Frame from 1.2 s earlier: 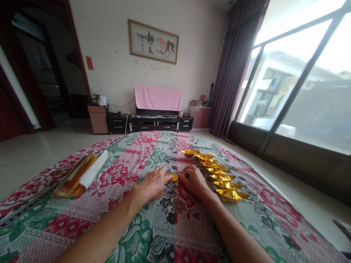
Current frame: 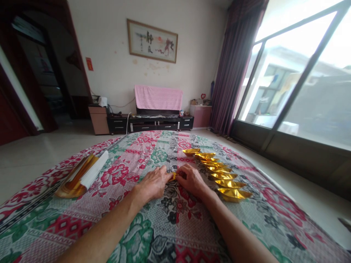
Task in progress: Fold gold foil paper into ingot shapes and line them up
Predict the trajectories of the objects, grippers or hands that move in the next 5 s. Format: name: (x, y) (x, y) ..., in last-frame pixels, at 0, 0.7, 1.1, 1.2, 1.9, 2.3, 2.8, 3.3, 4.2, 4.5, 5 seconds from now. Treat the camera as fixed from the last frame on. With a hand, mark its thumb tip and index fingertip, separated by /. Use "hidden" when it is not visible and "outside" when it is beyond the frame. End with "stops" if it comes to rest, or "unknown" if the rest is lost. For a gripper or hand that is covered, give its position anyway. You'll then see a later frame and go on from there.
folded gold foil paper: (173, 176) (173, 176) (175, 176) (175, 176) (170, 176) (170, 177) (167, 177) (169, 174) (167, 177) stops
left hand: (161, 183)/(171, 180) (160, 184)/(171, 179) (161, 184)/(172, 179) (162, 182)/(172, 179) (161, 182)/(169, 180) (160, 182)/(171, 178) (159, 180)/(171, 171) (171, 176)/(169, 169) (160, 180)/(170, 175) (156, 183)/(170, 177) (153, 183)/(167, 172)
right hand: (179, 176)/(177, 176) (183, 176)/(178, 176) (186, 174)/(180, 175) (188, 174)/(181, 174) (174, 176)/(175, 178) (175, 177)/(174, 178) (175, 177)/(173, 179) (175, 176)/(172, 178) (175, 177)/(172, 179) (174, 177)/(172, 179) (180, 181)/(171, 175)

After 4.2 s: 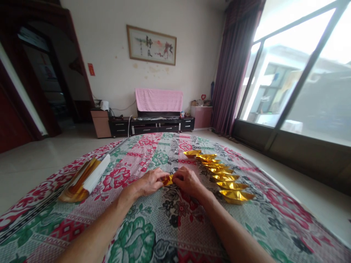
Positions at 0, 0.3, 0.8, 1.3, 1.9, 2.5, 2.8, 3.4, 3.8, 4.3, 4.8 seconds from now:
folded gold foil paper: (168, 180) (166, 181) (168, 180) (168, 176) (169, 174) (168, 169) (167, 172) (168, 175) (167, 181) (167, 178) (166, 176)
left hand: (162, 183)/(172, 177) (157, 186)/(171, 179) (154, 186)/(168, 175) (155, 177)/(162, 170) (158, 177)/(167, 167) (161, 173)/(168, 165) (163, 175)/(168, 171) (165, 176)/(169, 175) (167, 176)/(169, 178) (163, 173)/(162, 178) (160, 172)/(159, 176)
right hand: (176, 179)/(174, 181) (175, 179)/(174, 181) (181, 184)/(173, 178) (177, 179)/(175, 174) (178, 180)/(175, 170) (180, 172)/(175, 170) (179, 172)/(175, 172) (175, 174)/(172, 175) (172, 178)/(171, 180) (175, 173)/(174, 178) (176, 171)/(176, 177)

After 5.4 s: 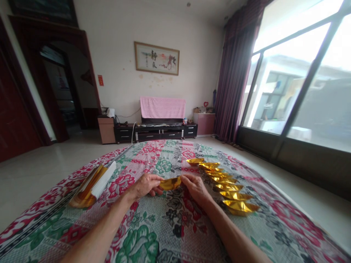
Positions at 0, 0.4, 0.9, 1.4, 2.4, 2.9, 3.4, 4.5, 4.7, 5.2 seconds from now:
left hand: (162, 182)/(165, 181) (164, 175)/(164, 180) (164, 178)/(167, 179) (166, 181)/(168, 180) (167, 181)/(170, 181) (167, 179)/(169, 178) (165, 181)/(169, 178) (163, 179)/(169, 173) stops
right hand: (182, 177)/(182, 185) (183, 175)/(178, 176) (181, 178)/(177, 178) (180, 177)/(176, 177) stops

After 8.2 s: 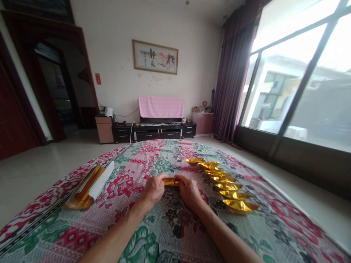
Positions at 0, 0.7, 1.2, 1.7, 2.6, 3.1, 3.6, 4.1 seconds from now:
left hand: (161, 180)/(167, 175) (161, 181)/(168, 176) (162, 180)/(169, 177) (162, 180)/(168, 176) (164, 182)/(171, 178) (163, 181)/(170, 178) (167, 182)/(170, 181) (167, 182)/(170, 183)

